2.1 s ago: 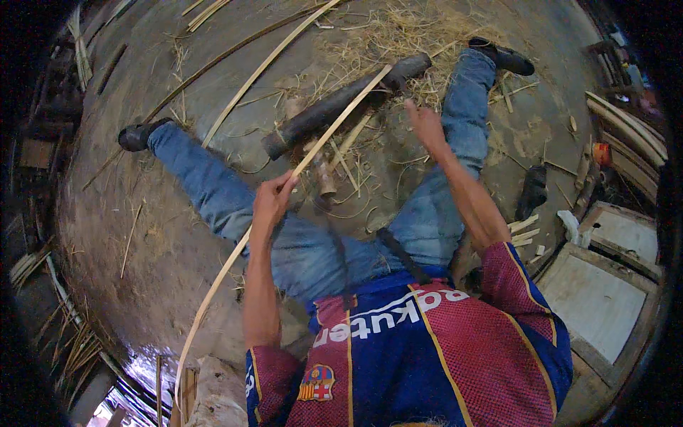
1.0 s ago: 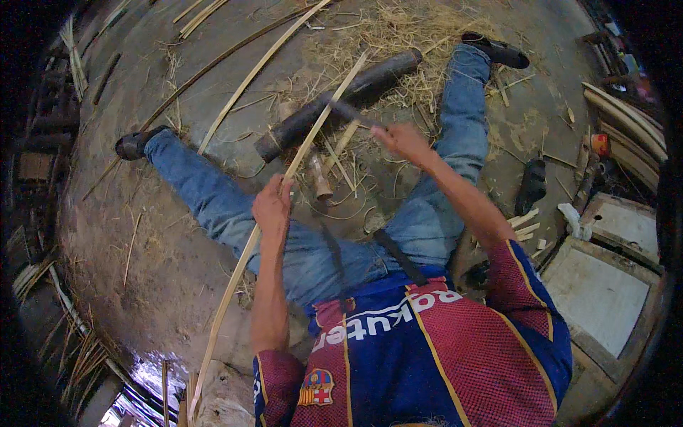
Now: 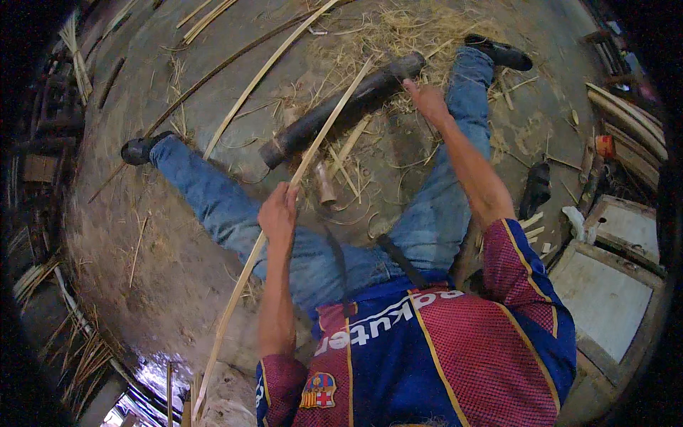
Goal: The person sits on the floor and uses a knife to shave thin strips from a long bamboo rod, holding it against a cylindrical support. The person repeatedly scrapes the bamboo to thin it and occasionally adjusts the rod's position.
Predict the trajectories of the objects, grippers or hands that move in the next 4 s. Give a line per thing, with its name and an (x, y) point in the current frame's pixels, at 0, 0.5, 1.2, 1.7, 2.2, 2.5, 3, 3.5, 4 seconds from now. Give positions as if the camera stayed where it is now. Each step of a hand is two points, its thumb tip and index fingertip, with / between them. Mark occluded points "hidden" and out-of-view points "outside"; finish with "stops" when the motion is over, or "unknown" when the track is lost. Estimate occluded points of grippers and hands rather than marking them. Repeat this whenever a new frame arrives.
knife with wooden handle: (401, 78) (361, 122) (351, 115) (336, 144) (324, 149) (317, 154) (332, 128) (304, 179) (343, 125)
long pale bamboo strip: (272, 219) (273, 217) (263, 220) (263, 224) (262, 226) (258, 230) (259, 227) (264, 216) (267, 215)
left hand: (295, 190)/(287, 188) (302, 173)/(293, 173) (288, 171)/(285, 180) (289, 175)/(284, 181) (289, 175)/(283, 182) (282, 183)/(273, 183) (236, 298)/(234, 307) (248, 262)/(244, 273) (250, 263)/(245, 270)
right hand: (399, 89)/(415, 98) (368, 141)/(389, 144) (360, 132)/(370, 146) (348, 156)/(362, 171) (341, 152)/(353, 166) (332, 166)/(346, 179) (339, 140)/(352, 156) (325, 170)/(338, 179) (351, 138)/(361, 155)

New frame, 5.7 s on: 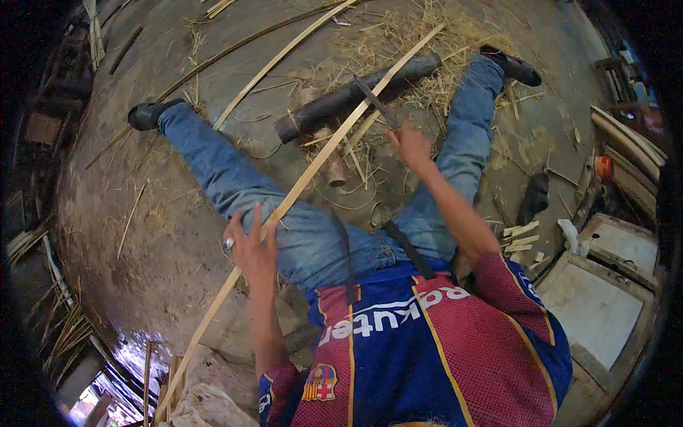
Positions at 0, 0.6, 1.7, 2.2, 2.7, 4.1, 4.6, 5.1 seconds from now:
knife with wooden handle: (384, 111) (333, 164) (425, 87) (389, 98) (352, 115) (414, 114) (412, 123) (412, 123)
long pale bamboo strip: (288, 201) (292, 189) (294, 183) (285, 182) (285, 181) (243, 147) (243, 137) (218, 83)
left hand: (269, 227)/(256, 210) (314, 167)/(310, 162) (313, 167)/(311, 162) (304, 159)/(305, 165) (300, 161)/(302, 166) (218, 187)/(210, 175) (197, 179)/(188, 158) (205, 139)/(202, 133)
right hand: (392, 133)/(407, 131) (357, 171)/(372, 172) (412, 101)/(423, 116) (380, 121)/(391, 123) (366, 133)/(381, 135) (418, 97)/(424, 88) (431, 84)/(440, 68) (374, 56)/(389, 54)

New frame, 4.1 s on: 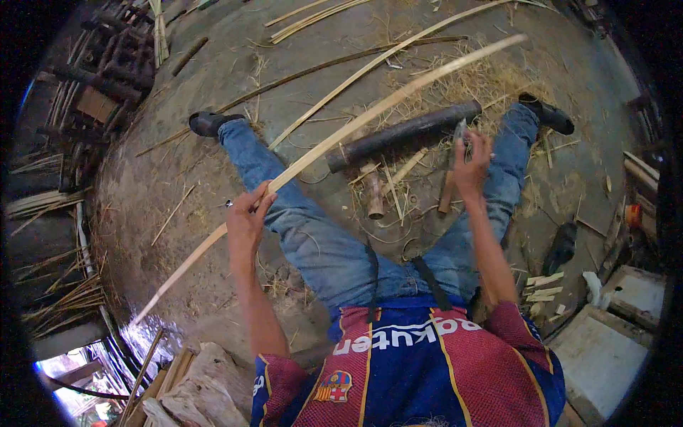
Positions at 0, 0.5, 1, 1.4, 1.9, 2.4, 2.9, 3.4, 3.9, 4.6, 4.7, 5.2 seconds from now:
knife with wooden handle: (456, 160) (453, 168) (453, 168) (453, 168) (453, 168) (453, 168) (457, 163) (458, 162) (457, 159) (460, 164) (448, 159) (437, 146)
long pale bamboo strip: (297, 168) (250, 179) (204, 130) (243, 112) (303, 77) (342, 48) stops
long pale bamboo strip: (384, 56) (384, 56) (384, 56) (384, 56) (384, 56) (384, 56) (405, 39) (408, 48) (419, 33) (459, 101) (434, 95) (431, 103)
left hand: (273, 197)/(266, 185) (255, 186)/(251, 166) (267, 153)/(265, 147) (292, 173)/(291, 170) (290, 170)/(290, 171) (293, 158)/(291, 164) (293, 147)/(283, 135) (311, 128)/(303, 121) (329, 128)/(322, 122) (355, 173)/(346, 173) (345, 175)/(335, 172) (355, 161)/(345, 152)
right hand: (459, 144)/(465, 136) (470, 133)/(480, 118) (423, 102)/(437, 101) (428, 90)/(439, 83) (459, 84)/(463, 77) (432, 127)/(441, 116) (445, 186)/(459, 182) (443, 187)/(459, 182) (441, 183)/(455, 176) (446, 174)/(448, 182) (434, 171)/(436, 181) (431, 174)/(438, 181)

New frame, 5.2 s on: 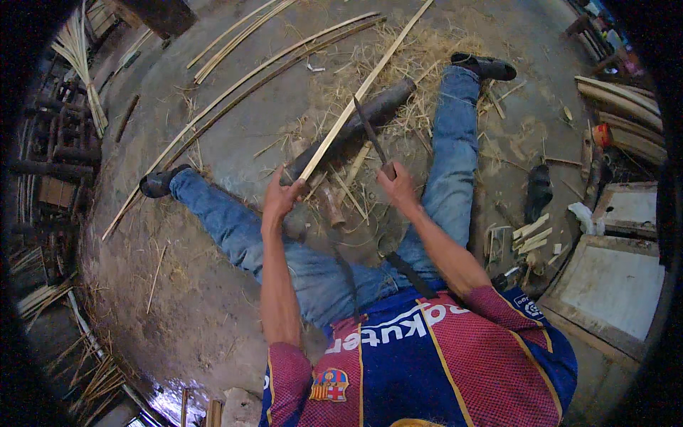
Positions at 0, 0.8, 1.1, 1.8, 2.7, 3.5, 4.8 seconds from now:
knife with wooden handle: (375, 141) (341, 178) (354, 159) (376, 130) (355, 160) (381, 137) (347, 169)
long pale bamboo strip: (356, 99) (344, 123) (341, 132) (342, 136) (337, 142) (331, 152) (330, 147)
left hand: (299, 183)/(289, 177) (310, 185)/(308, 199) (299, 201)/(296, 218) (298, 212)/(292, 230) (297, 218)/(291, 229) (278, 243)/(273, 244) (297, 203)/(292, 197)
right hand: (379, 170)/(388, 173) (358, 192)/(372, 197) (369, 178)/(384, 185) (385, 156)/(395, 160) (376, 166)/(395, 167) (385, 142)/(398, 155) (363, 180)/(375, 191)

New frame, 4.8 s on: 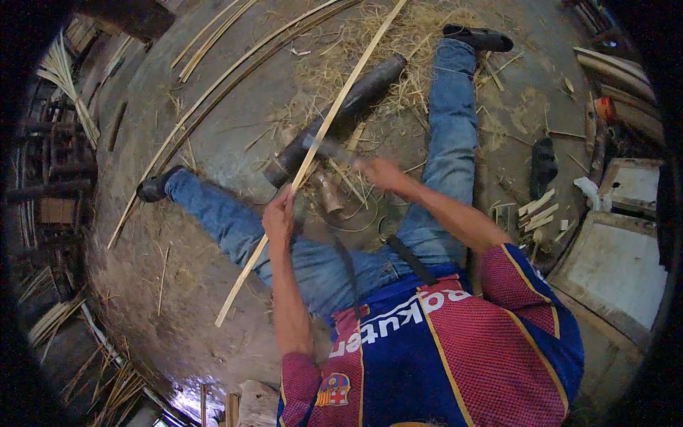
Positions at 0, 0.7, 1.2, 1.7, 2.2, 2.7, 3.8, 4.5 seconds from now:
knife with wooden handle: (340, 155) (352, 121) (353, 131) (405, 112) (369, 115) (352, 122) (342, 144) (371, 107)
long pale bamboo strip: (322, 132) (319, 133) (315, 141) (312, 123) (336, 112) (336, 99) (338, 94) (351, 83)
left hand: (292, 193)/(287, 187) (291, 194)/(282, 202) (292, 200)/(279, 198) (291, 189)/(284, 181) (297, 194)/(289, 186) (295, 186)/(296, 195) (289, 195)/(290, 206) (288, 200)/(290, 212)
right hand: (358, 164)/(372, 174) (367, 133)/(381, 151) (360, 149)/(370, 154) (392, 124)/(403, 132) (382, 132)/(396, 138) (366, 137)/(382, 140) (357, 163)/(372, 163) (375, 132)/(395, 132)

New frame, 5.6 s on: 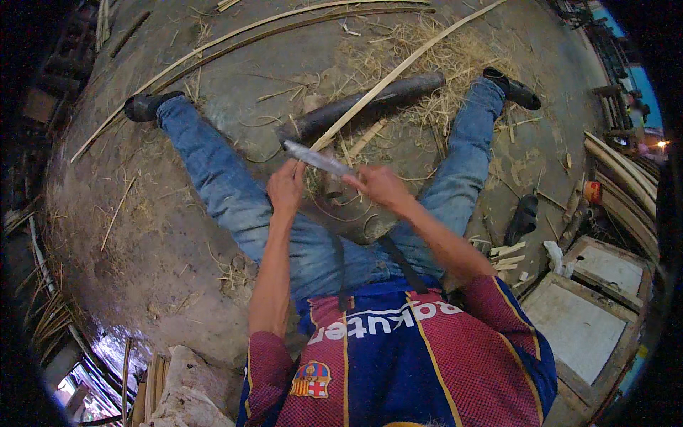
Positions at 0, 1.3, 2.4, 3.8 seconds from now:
knife with wooden handle: (327, 164) (327, 175) (337, 135) (322, 141)
left hand: (302, 162)/(296, 169) (354, 94)/(340, 86) (371, 98)/(357, 84) (370, 86)/(358, 87)
right hand: (351, 170)/(369, 176) (340, 191)/(338, 198) (346, 168)/(347, 169) (329, 189)/(331, 176)

